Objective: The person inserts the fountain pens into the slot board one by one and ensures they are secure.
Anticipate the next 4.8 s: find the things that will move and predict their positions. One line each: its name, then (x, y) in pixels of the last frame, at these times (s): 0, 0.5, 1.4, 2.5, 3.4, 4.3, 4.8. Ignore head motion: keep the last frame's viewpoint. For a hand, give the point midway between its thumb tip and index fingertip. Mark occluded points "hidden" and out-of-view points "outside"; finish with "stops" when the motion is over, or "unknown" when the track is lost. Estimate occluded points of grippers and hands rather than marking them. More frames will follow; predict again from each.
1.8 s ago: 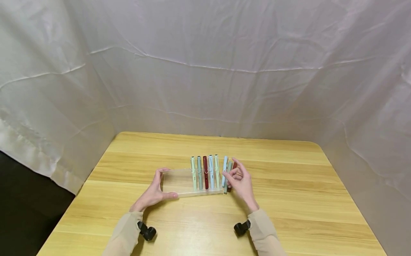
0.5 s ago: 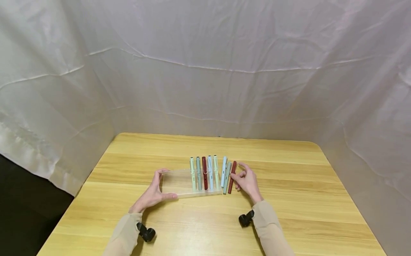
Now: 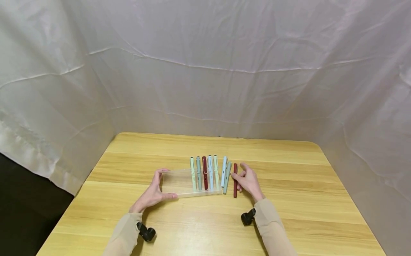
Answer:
dark red fountain pen: (235, 181) (235, 182) (238, 183) (241, 179) (242, 177) (235, 170) (229, 167)
right hand: (237, 169) (237, 172) (239, 171) (241, 165) (244, 163) (241, 155) (235, 156)

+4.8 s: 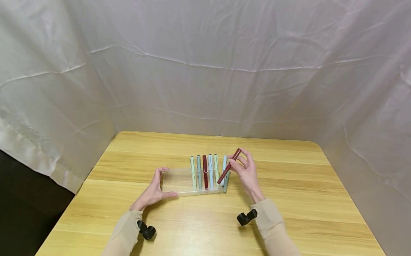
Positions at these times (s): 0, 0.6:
dark red fountain pen: (229, 166) (215, 167)
right hand: (235, 155) (221, 158)

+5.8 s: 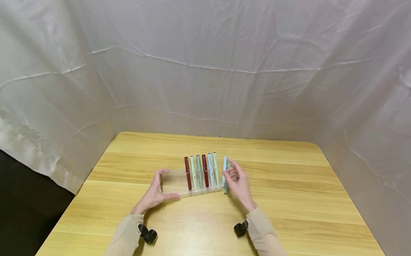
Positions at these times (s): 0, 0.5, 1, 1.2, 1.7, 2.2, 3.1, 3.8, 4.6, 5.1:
right hand: (225, 166) (236, 169) (234, 171) (233, 171) (233, 171) (233, 171) (234, 170) stops

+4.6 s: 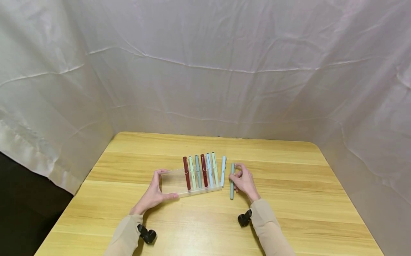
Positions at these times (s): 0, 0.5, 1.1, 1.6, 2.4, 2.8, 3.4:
gray-green fountain pen: (232, 181) (232, 180) (232, 178) (230, 177) (226, 172) (220, 170) hidden
right hand: (234, 170) (234, 168) (235, 164) (236, 163) (232, 159) (227, 158) unknown

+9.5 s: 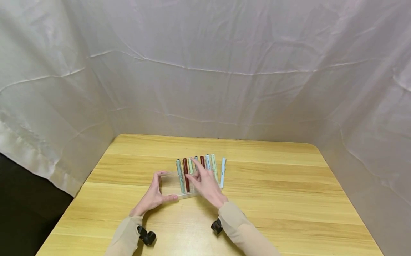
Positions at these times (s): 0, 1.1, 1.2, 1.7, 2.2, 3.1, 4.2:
light blue fountain pen: (223, 173) (223, 173) (223, 173) (223, 173) (225, 175) (230, 183) (232, 185)
right hand: (190, 167) (224, 164) (225, 164) (226, 166) (227, 170) (232, 173) (232, 178)

